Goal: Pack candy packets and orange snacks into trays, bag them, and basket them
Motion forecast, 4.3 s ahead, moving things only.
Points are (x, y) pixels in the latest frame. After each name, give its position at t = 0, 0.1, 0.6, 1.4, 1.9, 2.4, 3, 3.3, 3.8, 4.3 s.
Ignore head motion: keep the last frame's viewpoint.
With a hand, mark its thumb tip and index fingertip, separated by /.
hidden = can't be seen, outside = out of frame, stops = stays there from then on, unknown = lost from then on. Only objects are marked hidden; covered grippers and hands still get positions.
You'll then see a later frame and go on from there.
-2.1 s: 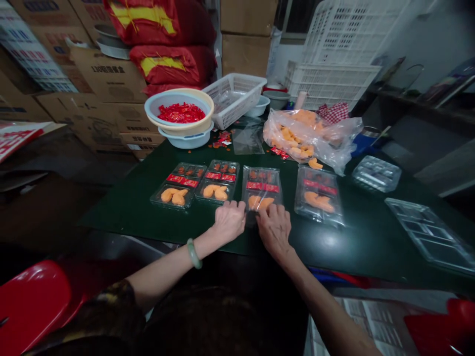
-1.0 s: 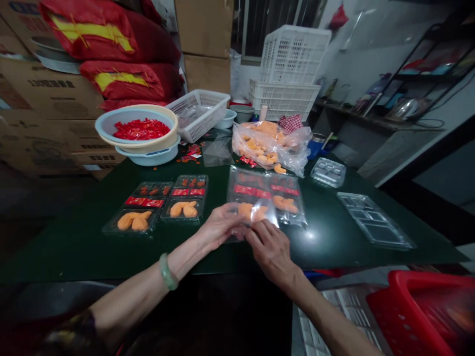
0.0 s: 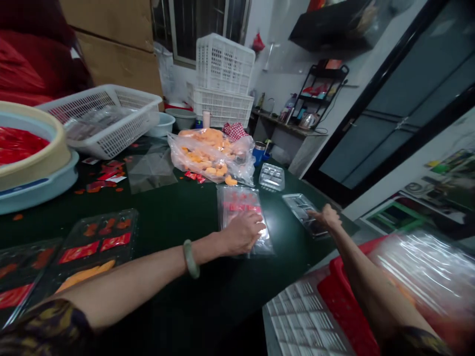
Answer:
clear tray of orange snacks and red candy: (93, 255) (93, 255) (93, 255) (110, 256) (164, 274) (162, 281) (165, 284) (171, 321) (196, 353) (197, 350)
clear plastic bag: (151, 170) (151, 170) (151, 170) (151, 170) (151, 170) (151, 170) (149, 170) (160, 208) (161, 240) (184, 243)
left hand: (262, 236)/(265, 235) (266, 239)/(268, 238) (270, 264)/(272, 260) (102, 294)/(109, 271) (128, 228)/(133, 233) unknown

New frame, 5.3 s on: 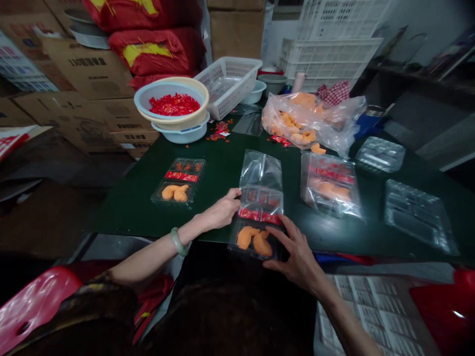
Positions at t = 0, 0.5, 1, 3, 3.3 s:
clear tray of orange snacks and red candy: (258, 223) (256, 185) (251, 180) (335, 185) (335, 185)
clear tray of orange snacks and red candy: (180, 182) (180, 182) (180, 182) (212, 192) (229, 200)
clear plastic bag: (261, 185) (256, 182) (251, 182) (336, 187) (336, 187)
left hand: (236, 210)/(238, 217) (236, 216)/(237, 224) (233, 184)/(228, 192) (211, 194)/(204, 181) (230, 199)/(220, 188)
right hand: (267, 261)/(267, 230) (255, 209)/(258, 205) (250, 197)/(252, 199) unknown

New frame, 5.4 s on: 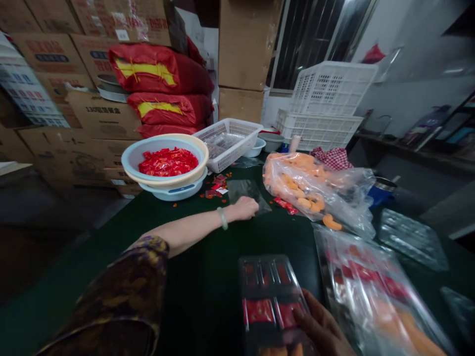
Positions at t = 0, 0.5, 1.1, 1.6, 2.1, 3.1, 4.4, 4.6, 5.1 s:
clear tray of orange snacks and red candy: (273, 314) outside outside outside outside outside (215, 316) (210, 332) (186, 335)
clear plastic bag: (247, 196) (237, 291) (249, 346) outside outside outside outside outside outside
left hand: (252, 214)/(250, 215) (262, 303)/(252, 310) (269, 339)/(263, 343) outside outside outside outside outside outside
right hand: (298, 303)/(289, 292) outside outside outside outside outside outside outside outside

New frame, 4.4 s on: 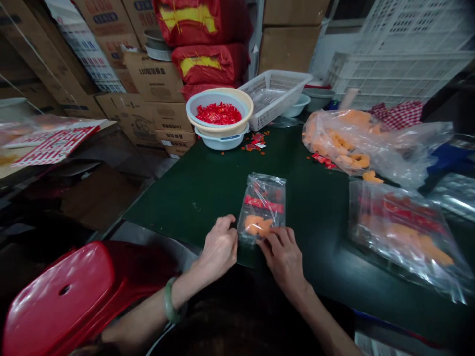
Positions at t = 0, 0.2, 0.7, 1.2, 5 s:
clear tray of orange snacks and red candy: (262, 211) (259, 217) (245, 215) (241, 224) (413, 181)
clear plastic bag: (263, 206) (261, 213) (245, 221) (241, 230) (417, 176)
left hand: (234, 235)/(235, 243) (227, 249)/(231, 256) (221, 275)/(221, 285) (218, 248)/(221, 264) (320, 192)/(319, 188)
right hand: (262, 237)/(264, 238) (255, 248)/(260, 252) (247, 245)/(249, 255) (248, 257)/(252, 273) unknown

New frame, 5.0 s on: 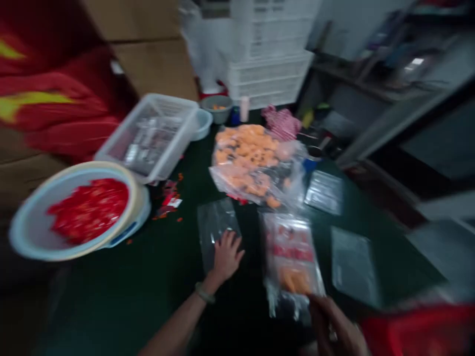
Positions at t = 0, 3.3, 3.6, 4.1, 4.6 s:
clear plastic bag: (218, 229) (207, 214) stops
clear compartment tray: hidden (247, 239) (175, 263) (183, 277) (182, 280)
left hand: (244, 253)/(244, 241) (237, 239)/(227, 227) (164, 293)/(158, 274) (166, 304)/(176, 282) (60, 246)/(49, 252)

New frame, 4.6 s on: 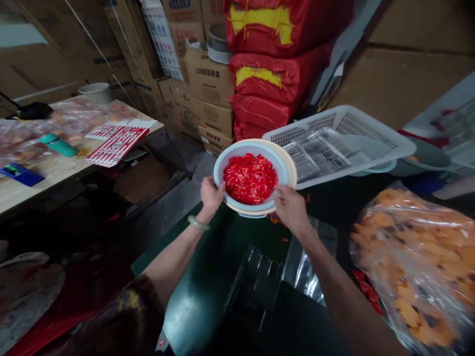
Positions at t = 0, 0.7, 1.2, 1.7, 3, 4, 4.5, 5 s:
red candy packet: hidden hidden (263, 290) (247, 277) (249, 285) stops
red candy packet: hidden (265, 189) (289, 271) (286, 294) (265, 291) (259, 289) stops
left hand: (222, 184)/(214, 181) (258, 197)/(257, 202) (264, 289)/(256, 275) (242, 274)/(249, 278) (242, 282)/(251, 287) (245, 288)/(242, 292) (243, 280)/(248, 280) (239, 279)/(246, 282)
right hand: (275, 196)/(273, 188) (261, 183)/(264, 191) (290, 274)/(291, 275) (284, 301)/(283, 294) (271, 288)/(272, 289) (261, 295)/(260, 292) (263, 295)/(264, 295) (260, 296)/(264, 289)

